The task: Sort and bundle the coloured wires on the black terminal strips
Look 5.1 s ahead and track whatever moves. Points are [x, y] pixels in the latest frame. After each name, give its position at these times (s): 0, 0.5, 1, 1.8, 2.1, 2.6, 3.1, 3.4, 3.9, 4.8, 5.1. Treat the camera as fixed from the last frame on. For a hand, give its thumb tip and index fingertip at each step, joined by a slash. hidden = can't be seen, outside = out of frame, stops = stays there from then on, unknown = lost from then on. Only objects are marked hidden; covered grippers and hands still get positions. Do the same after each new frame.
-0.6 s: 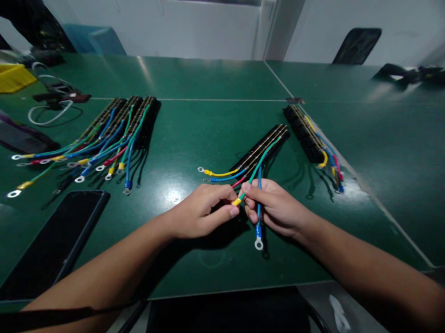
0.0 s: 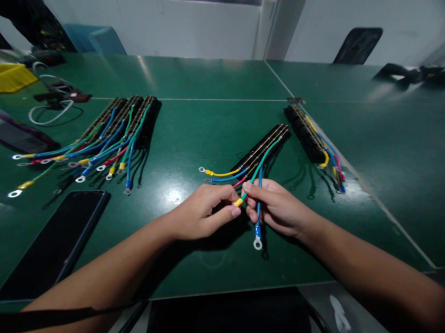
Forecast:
left hand: [241, 211]/[235, 215] [242, 212]/[234, 215] [242, 211]/[234, 214] [245, 214]/[234, 210] [239, 205]/[231, 205] [237, 204]/[229, 205] [236, 201]/[228, 205] [237, 205]/[229, 207] [227, 192]/[226, 195] [230, 195]/[235, 195] [248, 237]/[235, 214]

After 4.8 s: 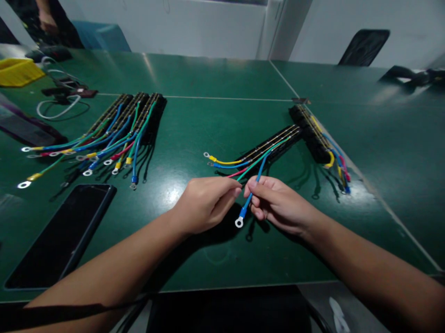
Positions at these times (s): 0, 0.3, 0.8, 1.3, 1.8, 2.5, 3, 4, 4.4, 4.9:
black terminal strip with coloured wires: [262, 153] [262, 153] [266, 152] [269, 151] stops
left hand: [236, 192]/[241, 192] [254, 233]/[241, 211] [242, 207]/[234, 208] [239, 207]/[231, 205] [239, 208]/[230, 207] [238, 206]/[232, 207] [238, 208]/[230, 210] stops

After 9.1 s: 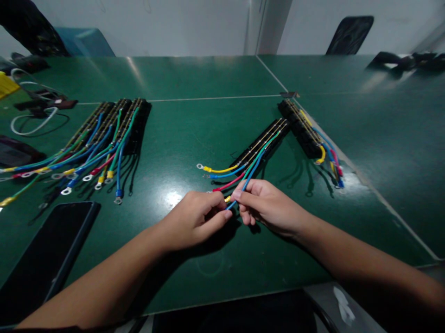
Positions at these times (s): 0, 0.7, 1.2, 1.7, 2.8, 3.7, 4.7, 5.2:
left hand: [229, 215]/[221, 220] [233, 219]/[221, 220] [230, 214]/[218, 217] [229, 214]/[215, 222] [232, 212]/[223, 223] [231, 207]/[229, 217] [232, 206]/[234, 220] [230, 206]/[232, 221]
right hand: [229, 194]/[236, 200] [230, 191]/[238, 201] [228, 191]/[236, 202] [230, 191]/[237, 201] [231, 188]/[238, 198] [233, 188]/[235, 200] [232, 189]/[225, 195] [233, 189]/[236, 196]

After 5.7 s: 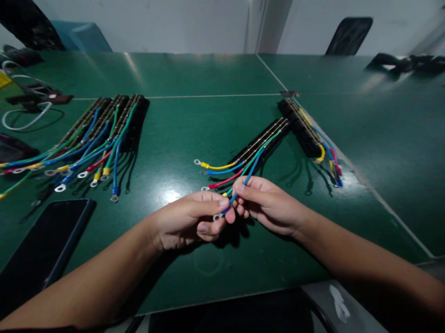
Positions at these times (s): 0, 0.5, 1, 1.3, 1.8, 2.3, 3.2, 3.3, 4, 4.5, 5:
left hand: [230, 204]/[232, 220] [231, 204]/[232, 221] [231, 203]/[231, 221] [233, 205]/[225, 220] [232, 205]/[225, 220] [233, 204]/[226, 221] [233, 204]/[223, 219] [233, 204]/[229, 221] [233, 205]/[226, 221] [234, 204]/[228, 220] [235, 203]/[232, 221]

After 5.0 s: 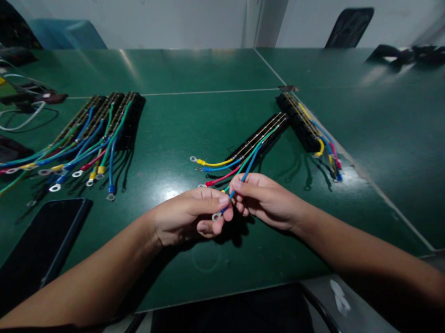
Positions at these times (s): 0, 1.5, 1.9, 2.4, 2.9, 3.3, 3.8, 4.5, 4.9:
left hand: [232, 199]/[229, 218] [234, 204]/[232, 222] [240, 208]/[230, 218] [237, 223]/[219, 215] [232, 212]/[219, 217] [233, 213]/[219, 215] [232, 211]/[219, 220] stops

